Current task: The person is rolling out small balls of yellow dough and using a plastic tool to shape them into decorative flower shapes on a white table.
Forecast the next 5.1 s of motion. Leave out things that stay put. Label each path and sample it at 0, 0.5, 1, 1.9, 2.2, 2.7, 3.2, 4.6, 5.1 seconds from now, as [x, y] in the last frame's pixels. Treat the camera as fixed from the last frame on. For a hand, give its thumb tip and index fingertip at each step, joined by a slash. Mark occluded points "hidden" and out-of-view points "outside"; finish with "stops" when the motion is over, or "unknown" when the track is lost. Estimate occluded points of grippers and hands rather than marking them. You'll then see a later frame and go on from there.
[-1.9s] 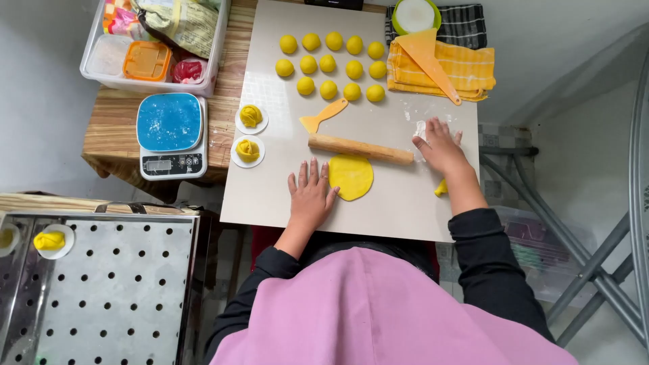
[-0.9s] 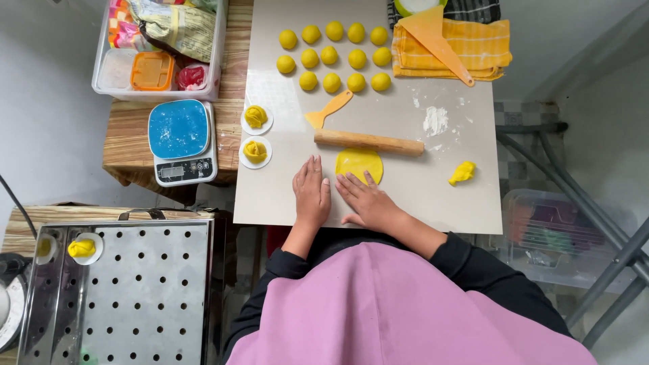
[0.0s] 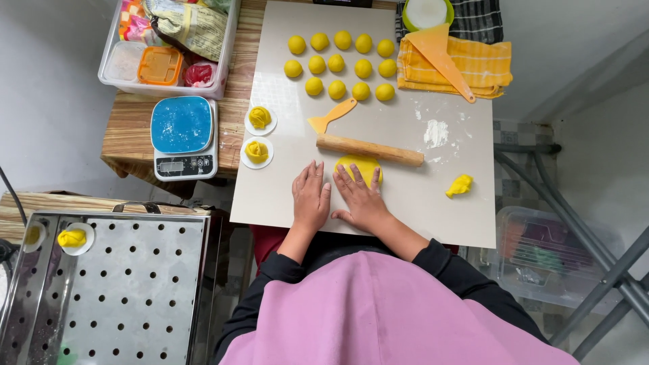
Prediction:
wooden rolling pin: [369, 150] [369, 150] [369, 150] [359, 153] [359, 165] [366, 182] [366, 190] [364, 186] [374, 147]
left hand: [329, 185]/[321, 163] [331, 186]/[324, 164] [354, 205]/[347, 179] [329, 168]/[318, 145] [337, 142]/[331, 123] [339, 175]/[331, 157] [341, 203]/[329, 177] [343, 194]/[330, 167] [345, 191]/[322, 165]
right hand: [328, 219]/[334, 176] [331, 223]/[335, 183] [354, 204]/[370, 169] [371, 172]/[378, 153] [369, 176]/[375, 158] [365, 208]/[375, 179] [365, 218]/[377, 186] [371, 196]/[372, 176] [385, 156]/[389, 143]

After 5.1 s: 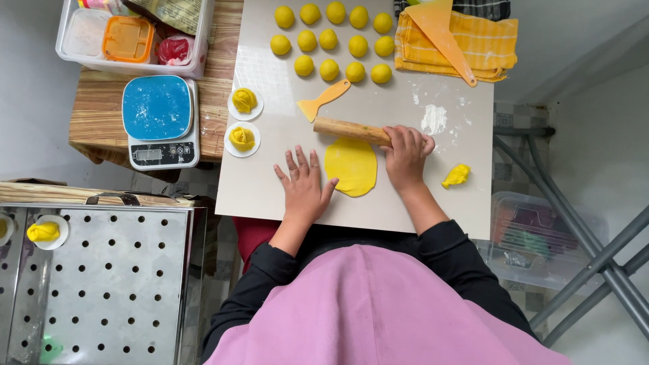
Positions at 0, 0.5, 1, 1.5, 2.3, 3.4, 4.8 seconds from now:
left hand: [338, 181]/[313, 153] [343, 180]/[324, 150] [345, 175]/[330, 144] [346, 176]/[330, 143] unknown
right hand: [380, 144]/[385, 130] [376, 134]/[379, 119] [376, 137]/[379, 120] [374, 137]/[380, 119] [373, 136]/[380, 119] [373, 137]/[381, 118] [352, 173]/[351, 144]

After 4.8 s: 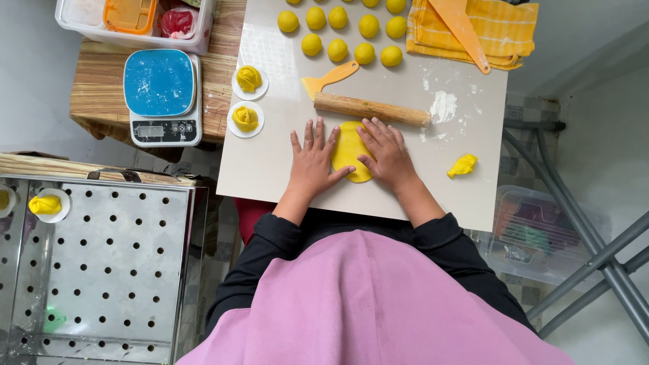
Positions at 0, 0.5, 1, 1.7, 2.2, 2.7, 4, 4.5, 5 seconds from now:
left hand: [355, 168]/[338, 128] [358, 168]/[342, 128] [366, 170]/[353, 126] [367, 175]/[357, 128] [368, 176]/[359, 130] [367, 178]/[353, 131] [356, 167]/[332, 131] [353, 169]/[329, 132] [353, 188]/[342, 147]
right hand: [356, 158]/[357, 128] [354, 161]/[357, 128] [355, 158]/[362, 124] [353, 157]/[361, 124] [353, 160]/[361, 127] [351, 160]/[358, 126] [351, 154]/[373, 122] [360, 164]/[383, 135] [362, 170]/[380, 140]

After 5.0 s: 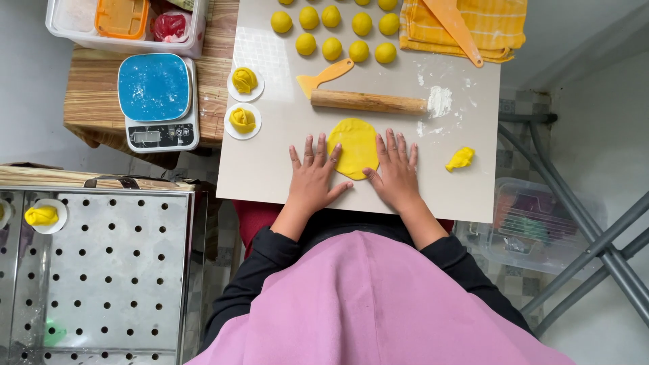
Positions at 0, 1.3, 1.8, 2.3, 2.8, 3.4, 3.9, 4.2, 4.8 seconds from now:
flattened yellow dough disc: [354, 149] [357, 148] [357, 148] [357, 149] [356, 151] [357, 157] [363, 170] [367, 171] [352, 154]
left hand: [353, 185]/[340, 144] [362, 150]/[345, 121] [350, 134]/[352, 112] [348, 129]/[347, 113] [347, 128]/[350, 123] [350, 139]/[353, 135] [355, 169]/[355, 165] [358, 170]/[358, 167] [337, 149]/[311, 125]
right hand: [362, 167]/[377, 136] [360, 150]/[371, 122] [365, 130]/[366, 123] [363, 128]/[366, 125] [362, 127]/[365, 127] [357, 140]/[360, 131] [359, 176]/[365, 143] [368, 175]/[366, 177] [373, 138]/[381, 113]

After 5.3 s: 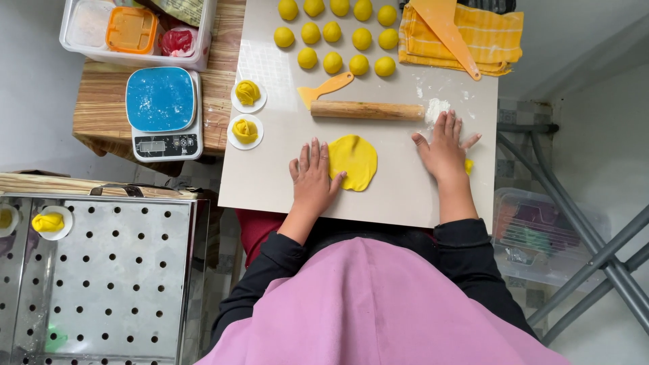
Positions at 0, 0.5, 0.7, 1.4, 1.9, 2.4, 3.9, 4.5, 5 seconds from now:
flattened yellow dough disc: [352, 162] [352, 162] [352, 162] [352, 162] [352, 162] [352, 162] [354, 170] [368, 180] [345, 160]
left hand: [343, 171]/[324, 145] [345, 172]/[326, 144] [345, 172]/[326, 145] [334, 164]/[317, 139] [327, 164]/[317, 141] [343, 146]/[341, 136] [348, 154]/[345, 152] [356, 177]/[353, 173] [343, 171]/[331, 143]
right hand: [414, 131]/[443, 115] [403, 131]/[430, 106] [407, 134]/[438, 111] [336, 199]/[338, 160] [334, 213]/[332, 166] [357, 153]/[362, 131] [358, 163]/[366, 152] [373, 180]/[378, 169] [344, 177]/[353, 146]

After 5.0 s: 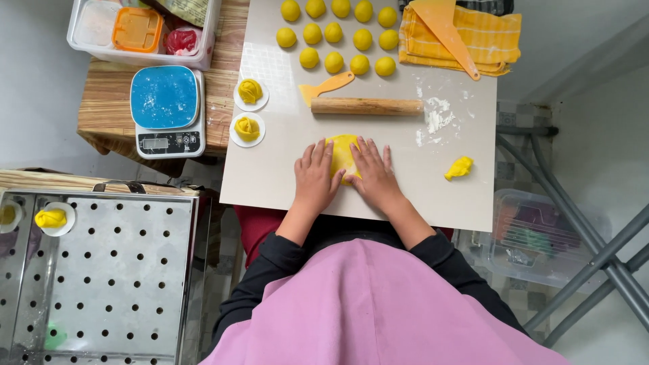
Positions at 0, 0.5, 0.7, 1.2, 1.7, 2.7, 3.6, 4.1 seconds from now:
left hand: [342, 170]/[331, 143] [353, 173]/[338, 144] [352, 174]/[339, 144] [351, 174]/[338, 145] [351, 173]/[339, 145] [335, 162]/[323, 137] [357, 181]/[343, 147] [371, 189]/[360, 151]
right hand: [344, 176]/[352, 146] [343, 179]/[360, 144] [344, 179]/[360, 143] [394, 125]/[433, 113] [397, 126]/[434, 116] [331, 175]/[344, 138] [348, 178]/[365, 146] [350, 174]/[369, 145]

